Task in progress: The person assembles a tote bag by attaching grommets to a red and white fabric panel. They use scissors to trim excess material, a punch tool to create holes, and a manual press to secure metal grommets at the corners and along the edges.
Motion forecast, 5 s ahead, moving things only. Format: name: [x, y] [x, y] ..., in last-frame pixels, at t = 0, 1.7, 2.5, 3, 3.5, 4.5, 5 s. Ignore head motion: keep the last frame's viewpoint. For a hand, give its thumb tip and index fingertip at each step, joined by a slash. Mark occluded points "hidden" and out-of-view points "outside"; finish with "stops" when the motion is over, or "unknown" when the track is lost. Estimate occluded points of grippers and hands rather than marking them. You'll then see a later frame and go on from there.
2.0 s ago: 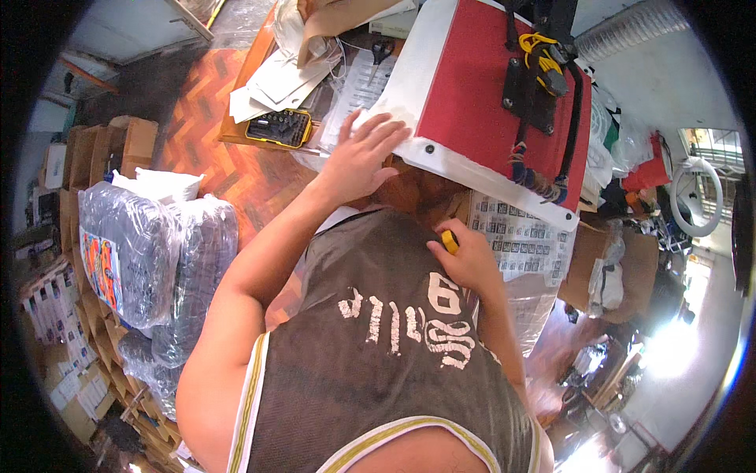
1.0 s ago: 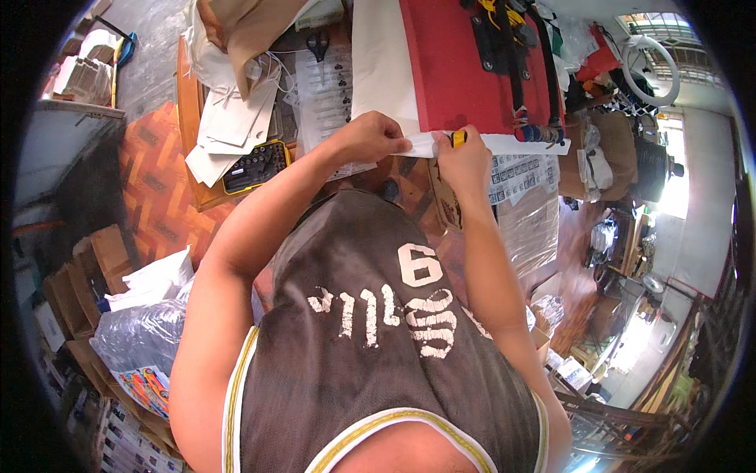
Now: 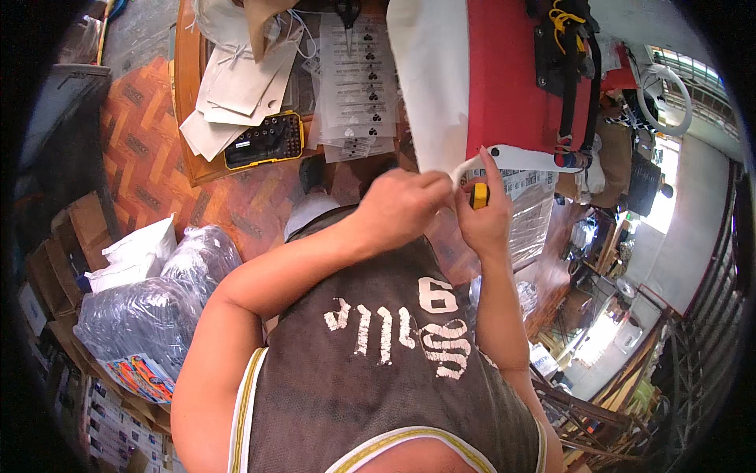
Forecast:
yellow and black screwdriver: [480, 194] [430, 182] [469, 183] [465, 128] [435, 85] [428, 184] [455, 191]
white fabric sheet: [432, 90] [439, 72] [473, 78] [457, 79] [438, 61] [440, 64] [465, 55]
left hand: [438, 209]/[438, 197] [450, 149]/[442, 139] [487, 156]/[482, 161] [415, 135]/[396, 117] [414, 152]/[405, 132] [429, 138]/[414, 151] [492, 146]/[473, 143]
right hand: [460, 192]/[475, 158] [458, 195]/[458, 142] [472, 193]/[470, 166] [478, 150]/[481, 133] [448, 120]/[442, 98] [442, 198]/[464, 137] [453, 187]/[490, 151]

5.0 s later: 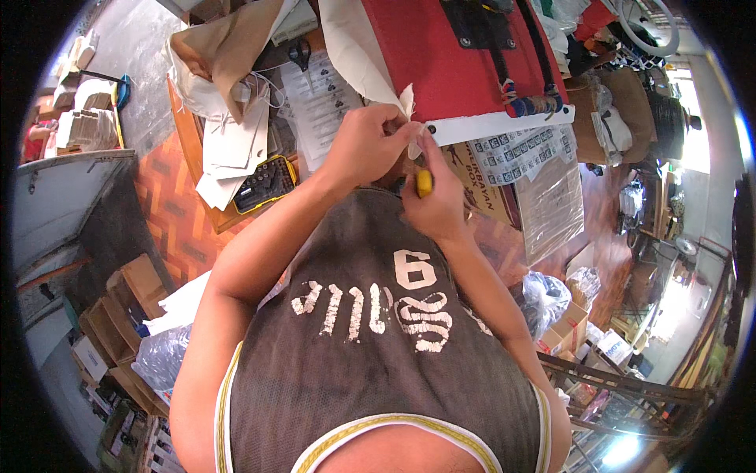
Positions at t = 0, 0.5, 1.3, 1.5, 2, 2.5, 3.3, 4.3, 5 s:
yellow and black screwdriver: [423, 182] [463, 123] [462, 122] [457, 119] [452, 80] [445, 38] stops
black-handled scissors: [302, 61] [302, 61] [302, 61] [302, 61] [302, 61] [302, 61] [308, 64] [398, 139] [391, 205]
white fabric sheet: [358, 57] [397, 54] [406, 68] [400, 67] [392, 56] [391, 53] [406, 62] [399, 62] [400, 41]
left hand: [416, 125]/[403, 130] [420, 95]/[419, 89] [428, 162]/[408, 124] [430, 150]/[411, 116] [431, 148]/[423, 117] [425, 156]/[416, 146] [314, 88]/[305, 88] [388, 116]/[391, 124] [432, 112]/[483, 111]
right hand: [406, 178]/[426, 130] [442, 124]/[458, 109] [448, 126]/[458, 114] [448, 123]/[456, 111] [409, 30]/outside [405, 117]/[407, 114] [430, 128]/[449, 108] [394, 141]/[402, 125] [382, 194]/[370, 200]

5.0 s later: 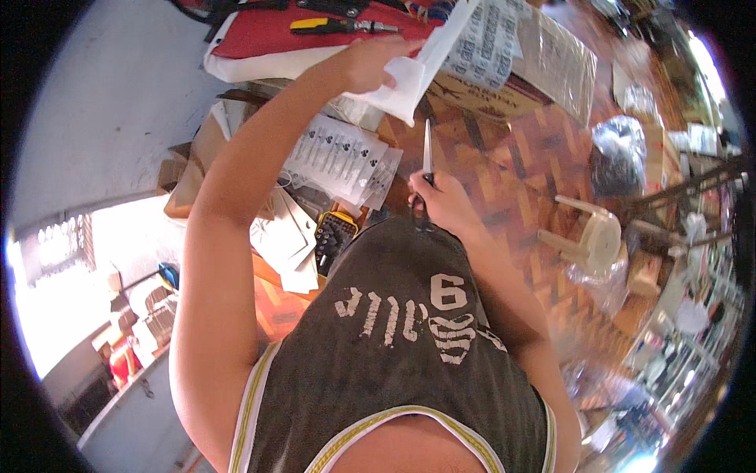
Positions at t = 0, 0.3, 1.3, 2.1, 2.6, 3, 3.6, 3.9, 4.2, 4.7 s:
black-handled scissors: [426, 177] [398, 190] [416, 149] [357, 118] [412, 151] [423, 230] [370, 188] [371, 171] stops
white fabric sheet: [310, 61] [300, 68] [303, 102] [299, 100] [298, 96] [288, 83] [299, 60] [297, 62] [297, 61] [279, 86]
left hand: [389, 81]/[420, 44] [394, 76]/[399, 66] [360, 167]/[374, 154] [384, 178]/[390, 168] [375, 145]/[384, 132] [379, 92]/[394, 83] [401, 65]/[412, 56] [403, 70]/[412, 56] [409, 70]/[412, 58] [369, 116]/[383, 107]
right hand: [415, 174]/[412, 187] [389, 183]/[390, 204] [437, 195]/[439, 170] [444, 160]/[440, 132] [470, 190]/[472, 165] [437, 258]/[443, 233] [356, 204]/[390, 196] [355, 187]/[394, 174] [348, 179]/[391, 164] [350, 181]/[390, 162]

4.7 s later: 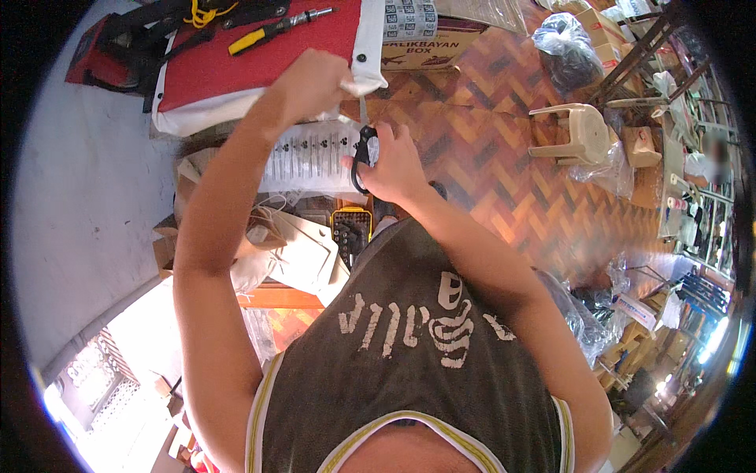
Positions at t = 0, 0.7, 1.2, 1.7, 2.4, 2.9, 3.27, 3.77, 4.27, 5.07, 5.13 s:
yellow and black screwdriver: [276, 28] [276, 28] [276, 28] [276, 28] [276, 28] [298, 46] [286, 26] [275, 27] [275, 27] hidden hidden
black-handled scissors: [365, 137] [380, 133] [388, 119] [392, 115] [398, 110] [396, 106] [397, 111] [398, 113] [399, 116] [442, 139] [439, 137]
white fabric sheet: [239, 110] [250, 116] [244, 115] [247, 118] [230, 118] [230, 118] [230, 118] [230, 118] [256, 120] [261, 108] [262, 109]
left hand: [340, 95]/[348, 82] [335, 123]/[349, 107] [325, 114]/[345, 94] [336, 124]/[350, 98] [307, 128]/[293, 134] [296, 52]/[300, 36] [304, 27]/[293, 15] [290, 35]/[259, 17] [317, 128]/[315, 135] [363, 98]/[345, 86] [368, 97]/[349, 86]
right hand: [349, 162]/[378, 129] [382, 153]/[389, 118] [391, 136]/[392, 105] [405, 124]/[397, 100] [405, 119]/[396, 93] [402, 118]/[395, 91] [403, 125]/[398, 95] [402, 128]/[398, 97] [403, 131]/[399, 100] [446, 168]/[434, 133] [447, 172]/[433, 140]

